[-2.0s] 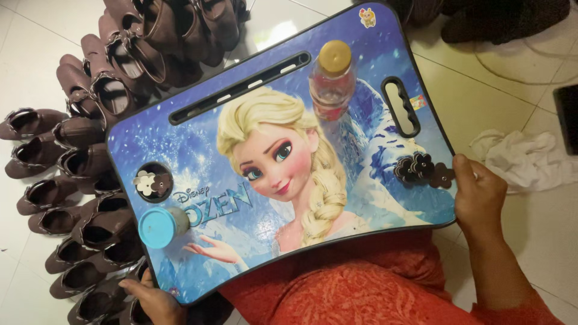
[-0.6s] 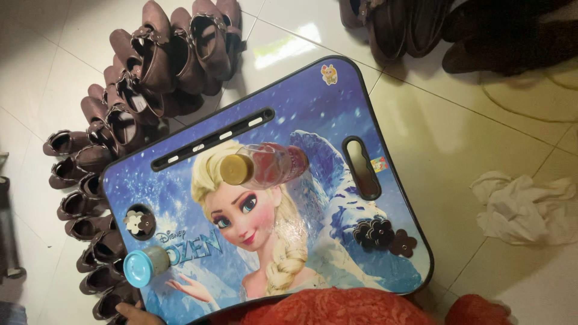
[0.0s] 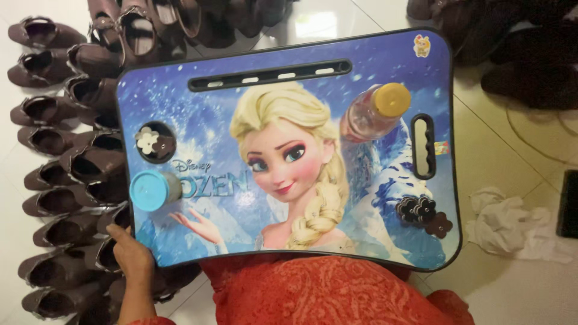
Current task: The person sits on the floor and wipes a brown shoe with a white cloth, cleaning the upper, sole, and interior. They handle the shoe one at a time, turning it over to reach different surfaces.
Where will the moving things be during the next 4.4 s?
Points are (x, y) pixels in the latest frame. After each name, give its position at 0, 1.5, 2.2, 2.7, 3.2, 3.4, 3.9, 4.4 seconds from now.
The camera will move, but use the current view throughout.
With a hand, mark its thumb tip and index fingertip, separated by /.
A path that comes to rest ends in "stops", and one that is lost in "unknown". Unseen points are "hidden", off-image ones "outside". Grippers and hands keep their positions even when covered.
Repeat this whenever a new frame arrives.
Frozen-print lap table: (289, 153) (277, 148) (277, 148) (299, 153) (287, 154) (284, 155) (289, 150) (285, 117)
small white cloth: hidden (388, 133) (415, 147) (528, 197) (500, 182) (500, 183) (502, 178) (496, 131)
left hand: (112, 222)/(145, 222) (294, 84)/(260, 42) (282, 81)/(246, 58) (259, 66)/(246, 68) (295, 48)/(282, 50) (250, 24)/(228, 9) (267, 25)/(240, 30) outside/(234, 4)
right hand: (448, 281)/(475, 286) (372, 96)/(397, 61) (424, 127)/(457, 68) (508, 186)/(495, 197) (479, 173)/(471, 182) (481, 177)/(472, 182) (482, 171)/(475, 177) (478, 123)/(471, 128)

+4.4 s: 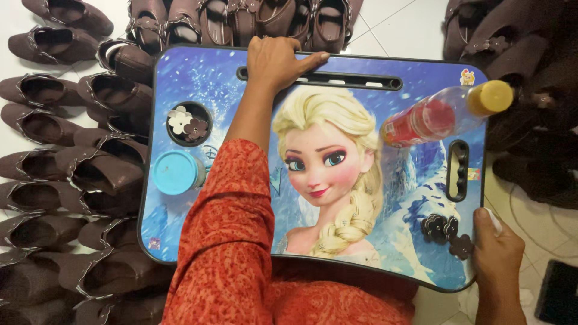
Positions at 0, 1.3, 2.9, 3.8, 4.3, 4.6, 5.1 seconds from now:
small white cloth: (494, 221) (335, 174) hidden (362, 205) (334, 190) (342, 192) (355, 193)
brown shoe with flower strap: (70, 13) (70, 13) (70, 13) (130, 43) (182, 69) (302, 90) (311, 127)
brown shoe with flower strap: (54, 45) (54, 45) (54, 45) (51, 42) (47, 37) (238, 82) (256, 130)
left hand: (330, 58)/(295, 59) (302, 213)/(293, 180) (104, 28)/outside unknown
right hand: (481, 211)/(472, 212) (323, 196)/(330, 150) (343, 173)/(340, 137) (349, 211)/(348, 183) (326, 206)/(332, 176) (326, 202)/(335, 181) (361, 193)/(363, 182)

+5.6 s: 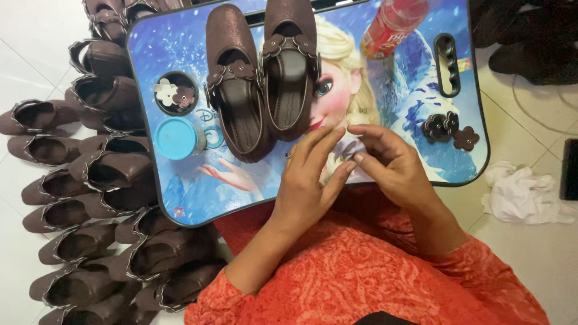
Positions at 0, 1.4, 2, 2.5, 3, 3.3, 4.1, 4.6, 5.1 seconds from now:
plastic bottle with red label and yellow cap: (396, 23) (396, 23) outside (486, 28) (385, 50) (408, 38) stops
small white cloth: (350, 149) outside (450, 5) (496, 70) (420, 40) (481, 36) (378, 154) (346, 164) (341, 169)
brown shoe with flower strap: (289, 65) (289, 65) (295, 67) (319, 132) (321, 132) (322, 132) (334, 184) (329, 198) (334, 201)
left hand: (350, 164)/(340, 133) (318, 134)/(305, 108) (325, 145)/(323, 117) (306, 187)/(289, 180) (308, 155)/(288, 129) (295, 128)/(282, 112) (310, 189)/(327, 130) (293, 193)/(322, 147) (310, 192)/(332, 153)
right hand: (361, 154)/(353, 130) outside outside (547, 19)/(526, 9) (493, 25)/(485, 14) (485, 43)/(484, 31) (384, 150)/(383, 139) (343, 166)/(344, 155) (342, 166)/(342, 160)

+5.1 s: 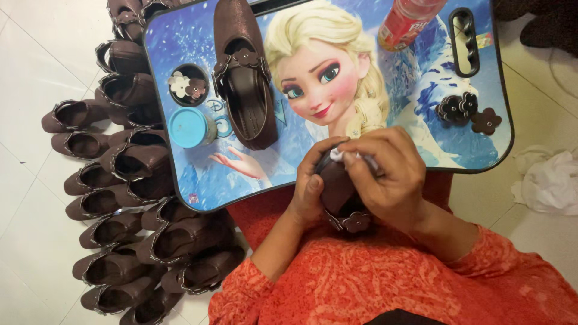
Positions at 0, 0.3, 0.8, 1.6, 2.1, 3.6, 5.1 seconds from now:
plastic bottle with red label and yellow cap: (408, 18) (408, 18) (408, 18) (408, 18) (408, 18) outside (410, 23)
small white cloth: (348, 157) (349, 156) (368, 120) (339, 150) (402, 134) outside (348, 118)
brown shoe with flower strap: (341, 190) (344, 188) (345, 183) (331, 161) (328, 121) (331, 96) (326, 107)
left hand: (315, 181)/(342, 142) (315, 177)/(342, 139) (307, 173)/(341, 135) (297, 116)/(312, 107) (315, 51)/(318, 52) (351, 131)/(324, 129) (323, 124)/(326, 139)
right hand: (349, 154)/(348, 148) (351, 153)/(350, 147) (365, 124)/(363, 117) (346, 151)/(340, 147) (409, 132)/(406, 129) outside (356, 123)/(349, 110)

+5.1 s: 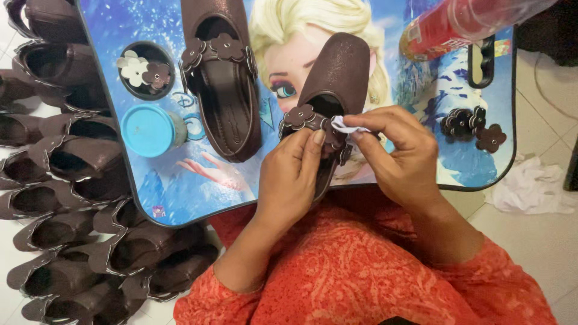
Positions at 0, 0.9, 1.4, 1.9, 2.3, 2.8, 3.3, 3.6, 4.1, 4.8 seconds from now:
small white cloth: (348, 126) (328, 133) (331, 147) (336, 144) (347, 150) (325, 161) (347, 128) (314, 171) (328, 160) (474, 100)
brown shoe with flower strap: (325, 113) (327, 115) (324, 115) (324, 117) (313, 115) (312, 115) (313, 115) (310, 115) (306, 115) (320, 117)
left hand: (319, 133)/(319, 146) (314, 128)/(321, 140) (309, 125)/(316, 138) (307, 122)/(317, 135) (306, 138)/(311, 136) (309, 138)/(309, 141) (304, 135)/(309, 135) (301, 131)/(310, 133) (292, 129)/(298, 137) (323, 159)/(305, 176)
right hand: (356, 132)/(351, 118) (337, 142)/(332, 130) (342, 152)/(335, 142) (351, 147)/(345, 139) (353, 151)/(349, 144) (322, 154)/(324, 147) (340, 127)/(342, 124) (319, 170)/(317, 161) (336, 153)/(334, 147) (520, 98)/(524, 86)

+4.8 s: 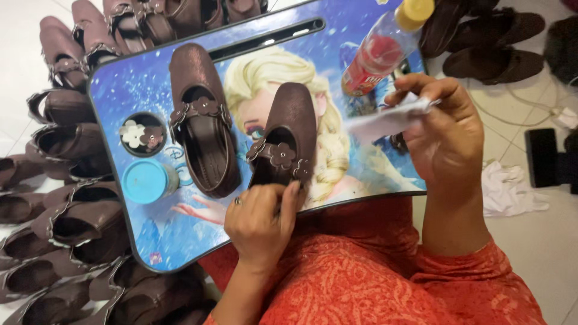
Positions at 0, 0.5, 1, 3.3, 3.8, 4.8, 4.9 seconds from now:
plastic bottle with red label and yellow cap: (384, 50) (384, 50) (384, 50) (381, 79) (356, 88) stops
small white cloth: (393, 117) (345, 179) (346, 186) hidden (406, 138) (336, 208) (351, 183)
brown shoe with flower strap: (284, 149) (288, 151) (288, 151) (305, 154) (318, 161) stops
left hand: (294, 183)/(281, 199) (329, 210)/(310, 178) (336, 193)/(336, 183) (302, 221)/(273, 197) (303, 224)/(317, 207) (301, 224)/(306, 206) (301, 221)/(308, 207)
right hand: (422, 111)/(421, 102) (366, 173)/(358, 150) (355, 207)/(351, 171) (425, 69)/(424, 61) (409, 122)/(400, 118) (330, 211)/(331, 209) (343, 192)/(346, 187)

